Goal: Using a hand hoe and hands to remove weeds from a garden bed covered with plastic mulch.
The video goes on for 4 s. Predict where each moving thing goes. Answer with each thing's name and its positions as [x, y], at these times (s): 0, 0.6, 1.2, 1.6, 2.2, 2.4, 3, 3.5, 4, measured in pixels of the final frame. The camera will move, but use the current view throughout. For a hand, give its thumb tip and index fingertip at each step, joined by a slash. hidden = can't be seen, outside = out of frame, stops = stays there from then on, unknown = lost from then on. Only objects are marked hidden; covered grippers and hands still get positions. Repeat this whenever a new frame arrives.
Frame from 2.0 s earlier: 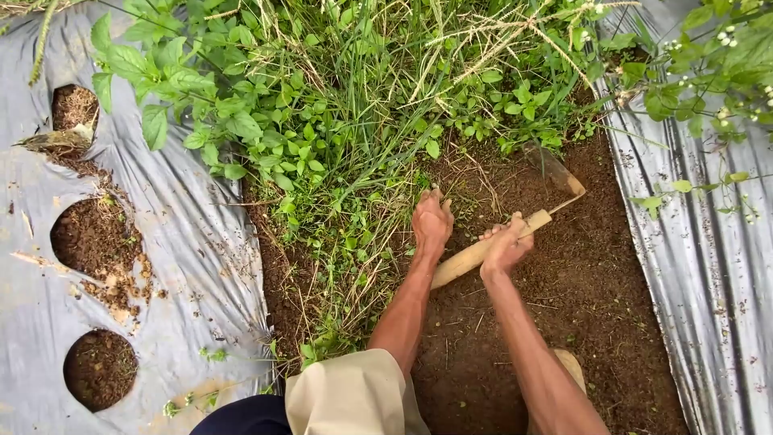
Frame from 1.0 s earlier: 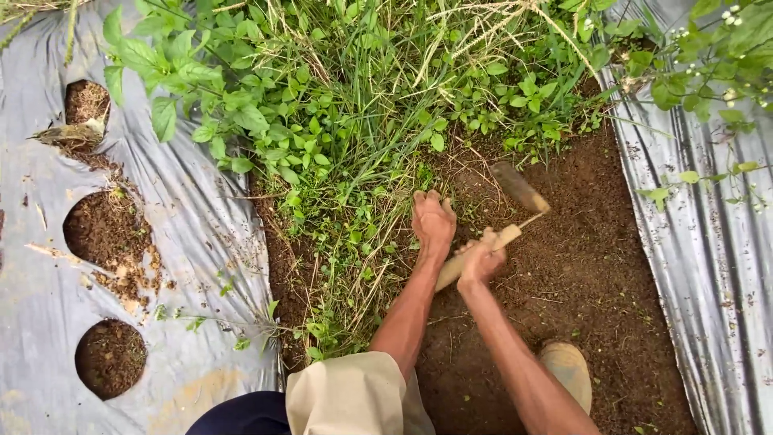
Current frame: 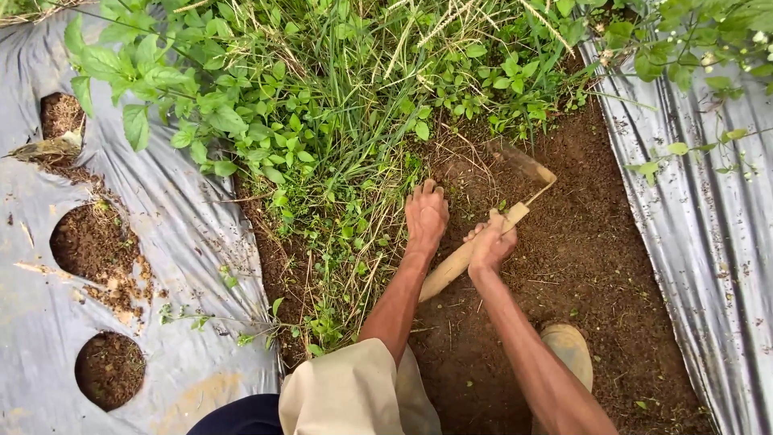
hand hoe with wooden handle: [505, 224] [525, 223] [445, 264] [464, 254] [444, 245] [450, 240] [439, 209] [452, 197] [451, 207]
left hand: [445, 206]/[441, 201] [420, 207]/[427, 205] [434, 202]/[437, 180] [400, 208]/[409, 201] [414, 216]/[413, 202] [417, 212]/[405, 192] [394, 203]/[390, 200] [399, 205]/[392, 212] [397, 197]/[396, 205]
right hand: [494, 210]/[490, 214] [515, 208]/[510, 214] [433, 256]/[431, 265] [450, 246]/[448, 253] [430, 239]/[429, 248] [437, 236]/[438, 242] [428, 214]/[427, 220] [439, 201]/[444, 205] [438, 208]/[442, 213]

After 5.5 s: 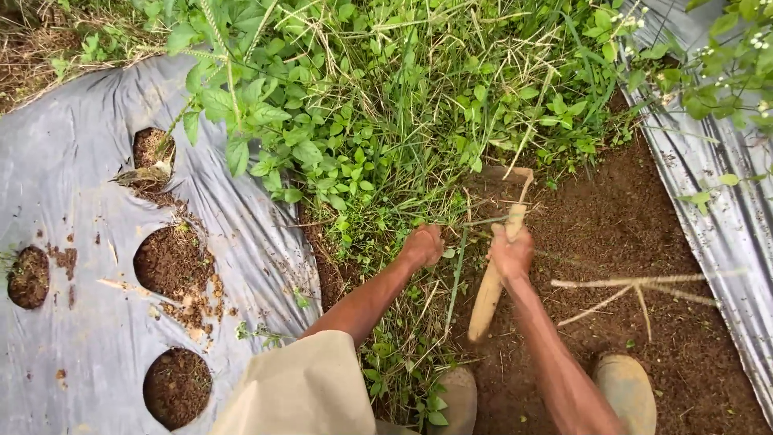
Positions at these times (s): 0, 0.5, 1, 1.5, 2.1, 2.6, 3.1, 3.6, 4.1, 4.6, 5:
hand hoe with wooden handle: [511, 227] [485, 274] [536, 259] [523, 249] [507, 288] [553, 268] [488, 306] [504, 289] [536, 268] [517, 271] [499, 264]
left hand: [445, 244]/[439, 250] [475, 244]/[480, 222] [446, 255]/[459, 242] [438, 229]/[451, 230] [481, 265]/[493, 217] [482, 271]/[478, 237] [456, 273]/[448, 268] [484, 258]/[475, 230] [473, 274]/[465, 245] [444, 279]/[439, 276] [439, 249]/[447, 238]
right hand: [498, 227]/[501, 230] [472, 276]/[470, 277] [520, 260]/[518, 258] [507, 248]/[509, 251] [491, 291]/[492, 294] [532, 265]/[533, 268] [473, 303]/[474, 305] [490, 288]/[490, 289] [516, 267]/[517, 268] [499, 269]/[500, 270] [485, 261]/[483, 263]

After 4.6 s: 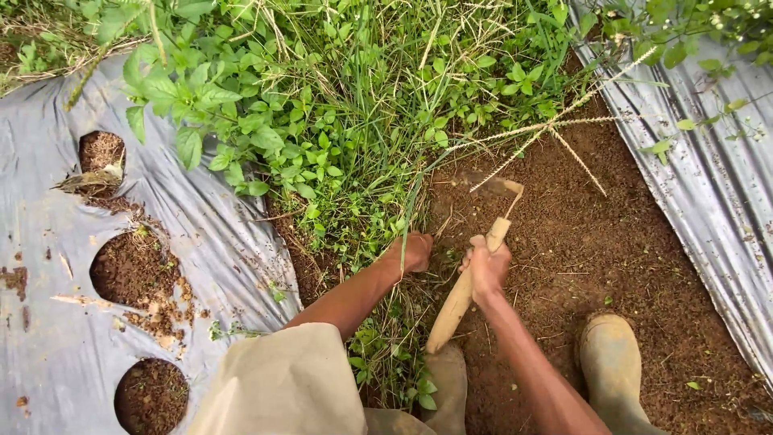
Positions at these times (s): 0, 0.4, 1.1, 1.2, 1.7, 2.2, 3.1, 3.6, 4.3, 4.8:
hand hoe with wooden handle: [493, 239] [475, 235] [461, 223] [462, 227] [463, 224] [461, 231] [493, 186] [497, 200] [499, 199] [462, 223]
left hand: [424, 259]/[419, 257] [414, 226]/[421, 215] [409, 232]/[408, 226] [412, 230]/[410, 230] [414, 218]/[416, 232] [411, 222]/[410, 231] [422, 221]/[406, 226] [416, 227]/[416, 235] [419, 224]/[416, 220] [418, 229]/[418, 229]
right hand: [475, 239]/[476, 240] [461, 234]/[459, 237] [450, 222]/[449, 228] [450, 230]/[450, 235] [451, 225]/[451, 228] [448, 226]/[450, 229] [479, 187]/[475, 192] [483, 198]/[481, 204] [481, 196]/[481, 200] [457, 213]/[456, 220]

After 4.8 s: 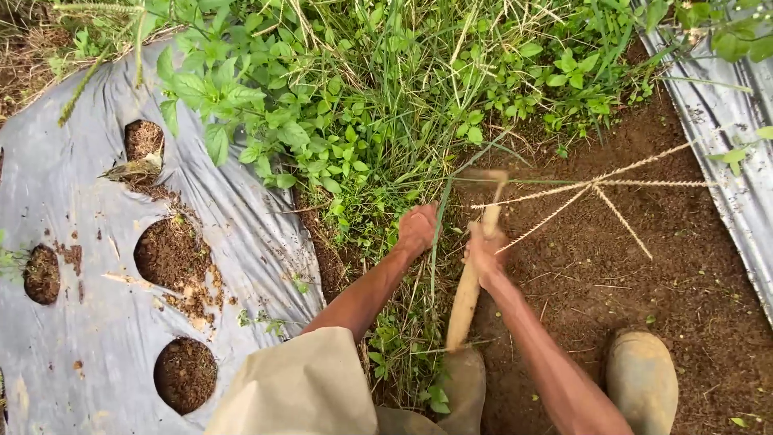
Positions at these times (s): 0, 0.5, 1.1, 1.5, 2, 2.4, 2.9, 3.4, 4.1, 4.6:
hand hoe with wooden handle: [487, 228] [475, 244] [473, 248] [470, 246] [493, 220] [486, 231] [482, 242] [494, 220] [503, 203] [518, 190]
left hand: [441, 230]/[441, 229] [436, 230]/[430, 223] [419, 232]/[415, 238] [454, 247]/[441, 238] [428, 220]/[420, 207] [447, 231]/[427, 214] [427, 236]/[425, 232] [466, 205]/[445, 187] [448, 213]/[451, 211] [452, 208]/[448, 204]
right hand: [482, 218]/[480, 225] [463, 242]/[463, 252] [463, 247]/[461, 254] [463, 239]/[460, 254] [477, 216]/[478, 224] [473, 225]/[473, 236] [468, 240]/[470, 248] [487, 217]/[488, 222] [491, 206]/[495, 210] [502, 195]/[501, 196]

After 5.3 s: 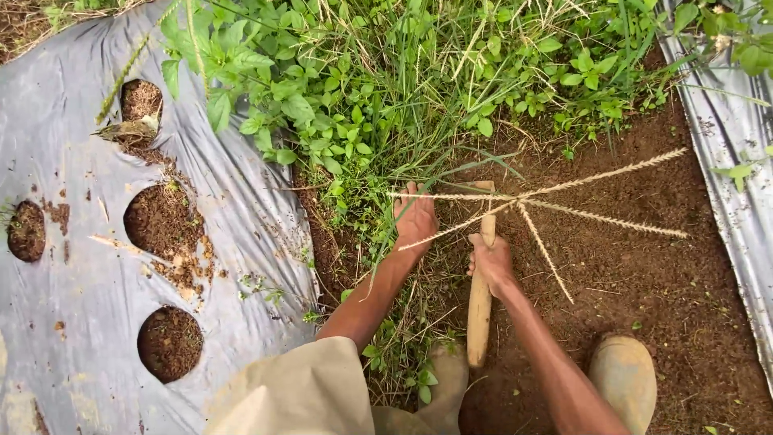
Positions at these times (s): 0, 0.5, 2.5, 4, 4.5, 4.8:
hand hoe with wooden handle: [487, 239] [535, 225] [470, 290] [418, 170] [409, 184] [416, 203]
bunch of long green grass weeds: hidden hidden [432, 211] [323, 224] [329, 265] [344, 253]
left hand: [430, 214]/[432, 205] [450, 227]/[442, 209] [456, 231]/[440, 206] [365, 229]/[373, 225] [387, 235]/[379, 222] [396, 213]/[391, 213]
right hand: [472, 237]/[472, 244] [519, 224]/[516, 229] [466, 257]/[462, 264] [415, 180]/[415, 178] [403, 193]/[406, 201] [407, 215]/[415, 213]

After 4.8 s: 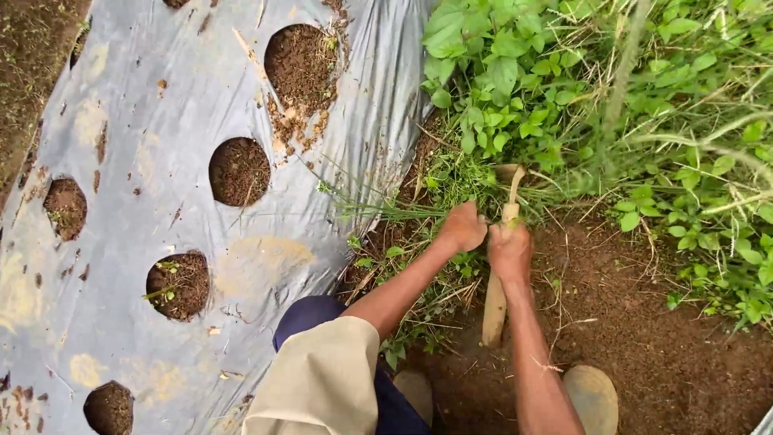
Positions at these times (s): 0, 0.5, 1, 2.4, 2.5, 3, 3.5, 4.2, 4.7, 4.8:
hand hoe with wooden handle: [507, 226] [506, 227] [511, 235] [516, 227] [510, 225] [493, 221] [498, 226] [503, 212] [512, 210] [490, 221]
bunch of long green grass weeds: [413, 211] [401, 201] [400, 209] hidden hidden hidden hidden hidden hidden hidden
left hand: [484, 219]/[477, 212] [461, 227]/[456, 224] [469, 235]/[459, 231] [447, 196]/[476, 149] [444, 195]/[474, 153] [444, 185]/[453, 178] [434, 201]/[454, 184] [435, 198]/[443, 193] [434, 204]/[443, 195] [438, 207]/[445, 197]
right hand: [491, 230]/[498, 233] [502, 226]/[506, 224] [504, 234]/[507, 232] [499, 219]/[498, 226] [494, 221]/[494, 227] [486, 217]/[483, 224] [482, 224]/[480, 231] [485, 206]/[487, 218] [489, 207]/[489, 219] [480, 216]/[479, 227]

